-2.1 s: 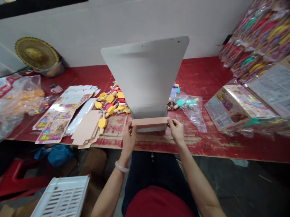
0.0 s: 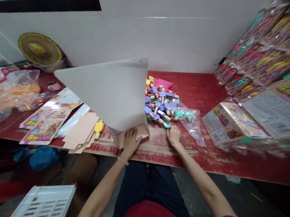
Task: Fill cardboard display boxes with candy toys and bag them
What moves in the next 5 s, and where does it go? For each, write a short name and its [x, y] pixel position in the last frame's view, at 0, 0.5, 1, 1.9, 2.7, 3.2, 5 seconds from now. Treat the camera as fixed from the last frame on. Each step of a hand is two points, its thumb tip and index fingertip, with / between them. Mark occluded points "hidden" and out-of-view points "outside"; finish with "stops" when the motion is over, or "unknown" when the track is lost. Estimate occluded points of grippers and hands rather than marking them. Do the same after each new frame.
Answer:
cardboard display box: [125, 110] [151, 109] [155, 110] [144, 112] [144, 109] [145, 109] [150, 110]
brown cardboard insert: [137, 133] [144, 135] stops
green candy toy: [167, 125] [165, 133] [140, 128] [133, 125] [133, 126] [133, 124] hidden
green candy toy: hidden hidden hidden [180, 113] [180, 113] hidden [133, 131]
green candy toy: [189, 115] [189, 115] [189, 115] [190, 114] [179, 139] [190, 149] [132, 137]
left hand: [142, 137]/[138, 129] [155, 138]/[153, 132] [155, 139]/[153, 134] [134, 119]/[131, 119] [133, 119]/[129, 118] unknown
right hand: [168, 130]/[169, 128] [170, 140]/[166, 136] [138, 132]/[136, 136] [188, 118]/[185, 115] [184, 141]/[177, 131] [194, 155]/[190, 146] [131, 130]/[131, 122]

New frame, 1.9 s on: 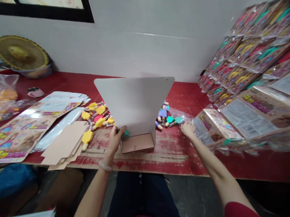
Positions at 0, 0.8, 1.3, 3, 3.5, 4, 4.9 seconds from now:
cardboard display box: [136, 119] [136, 117] [138, 117] [142, 118] [140, 116] [159, 119] [157, 116]
green candy toy: [126, 134] [126, 135] [125, 132] hidden hidden [142, 126] [142, 124]
green candy toy: [170, 119] [170, 119] hidden [125, 140] [126, 139] [142, 132] [140, 129]
green candy toy: [179, 121] [171, 145] [182, 154] [124, 146] [124, 147] [141, 139] [140, 135]
yellow candy toy: hidden hidden hidden hidden hidden [116, 124] [124, 149]
right hand: [178, 124]/[175, 121] [176, 147]/[168, 138] [185, 161]/[182, 151] [123, 139]/[123, 131] [123, 146]/[124, 134] [137, 132]/[148, 125] [125, 158]/[126, 157]

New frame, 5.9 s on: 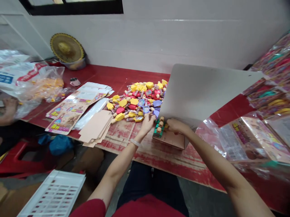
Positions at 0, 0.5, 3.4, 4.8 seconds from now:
cardboard display box: [181, 113] [181, 113] [179, 114] [107, 125]
brown cardboard insert: [171, 139] [171, 139] hidden [125, 137]
green candy toy: [161, 121] [161, 121] hidden [102, 137]
green candy toy: [159, 127] [159, 127] hidden [104, 142]
green candy toy: [158, 132] [158, 132] hidden [107, 148]
yellow candy toy: [167, 126] [168, 124] hidden [110, 134]
yellow candy toy: hidden [136, 132] [165, 132] [111, 138]
yellow candy toy: hidden [131, 126] hidden [113, 143]
left hand: [153, 117]/[152, 112] [133, 137]/[130, 132] [164, 115]/[162, 112] [99, 132]/[96, 138]
right hand: [168, 130]/[168, 130] [165, 144]/[162, 142] [167, 134]/[168, 116] [150, 110]/[150, 107]

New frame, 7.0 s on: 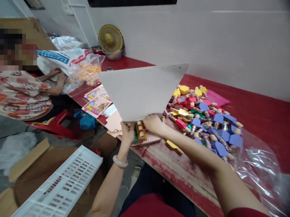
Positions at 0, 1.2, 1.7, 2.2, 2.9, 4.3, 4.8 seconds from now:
cardboard display box: [140, 115] [142, 115] [141, 114] [143, 115] [143, 115] [127, 117] [130, 116]
green candy toy: [135, 134] [135, 134] [135, 132] [136, 133] [136, 134] [125, 138] [126, 136]
green candy toy: [135, 139] [136, 141] [136, 138] [137, 139] [136, 139] [126, 144] [127, 142]
yellow candy toy: [140, 125] [140, 125] [139, 125] [141, 125] [140, 125] [129, 129] [130, 128]
yellow candy toy: [141, 131] [141, 131] [141, 130] [142, 130] [142, 130] [131, 134] [132, 133]
yellow candy toy: [142, 137] [143, 137] [143, 136] [144, 136] [143, 137] [133, 140] [134, 139]
red candy toy: hidden [149, 126] [148, 124] [150, 123] [149, 124] [137, 125] [139, 124]
purple candy toy: hidden hidden hidden [194, 143] [153, 136] [141, 136] [142, 134]
red candy toy: hidden hidden hidden hidden hidden [157, 100] [159, 117]
left hand: [132, 124]/[128, 121] [132, 123]/[128, 121] [132, 122]/[127, 121] [133, 122]/[128, 121] [133, 123]/[128, 121] [120, 128]/[114, 127] [122, 127]/[116, 126]
right hand: [145, 122]/[146, 124] [155, 130]/[157, 132] [149, 126]/[155, 122] [189, 138]/[191, 139] [161, 138]/[154, 138] [158, 105]/[162, 102] [161, 120]/[163, 116]

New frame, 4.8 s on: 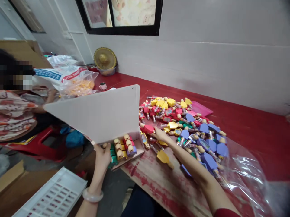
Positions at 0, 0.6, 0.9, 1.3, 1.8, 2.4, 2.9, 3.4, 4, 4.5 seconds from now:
cardboard display box: [118, 131] [123, 134] stops
yellow candy toy: [163, 157] [163, 157] [163, 157] [163, 157] [163, 157] [163, 157] [163, 157] [163, 157] [162, 164] [162, 160]
red candy toy: [149, 130] [143, 155] [143, 134] hidden hidden hidden hidden hidden hidden hidden
red candy toy: hidden hidden hidden [168, 133] [165, 142] [148, 142] hidden hidden hidden hidden
red candy toy: hidden hidden hidden hidden hidden hidden [149, 132] [163, 137] [163, 151] hidden
left hand: [109, 143]/[102, 143] [141, 156]/[138, 145] [145, 136]/[143, 134] [148, 141]/[145, 139] [145, 140]/[144, 136] [148, 144]/[148, 135] [143, 142]/[144, 137] [148, 145]/[145, 145] [147, 148]/[149, 134] [150, 153]/[147, 154]
right hand: [151, 133]/[153, 129] [146, 167]/[146, 165] unknown

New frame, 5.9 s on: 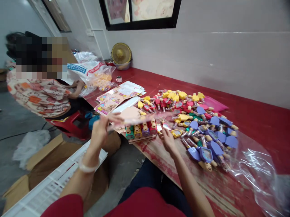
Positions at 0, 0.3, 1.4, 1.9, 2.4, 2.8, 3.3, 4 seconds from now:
cardboard display box: hidden [143, 141] [142, 126] [137, 124] [144, 138] [160, 139] stops
clear plastic bag: [251, 172] [251, 172] [251, 172] [251, 172] [251, 172] [256, 168] [234, 200] [177, 165]
right hand: [162, 129]/[159, 127] [163, 147]/[161, 143] [162, 120]/[161, 118] [140, 117]/[142, 112] [200, 134]/[204, 129] [248, 189]/[242, 187] outside [203, 158]/[201, 170]

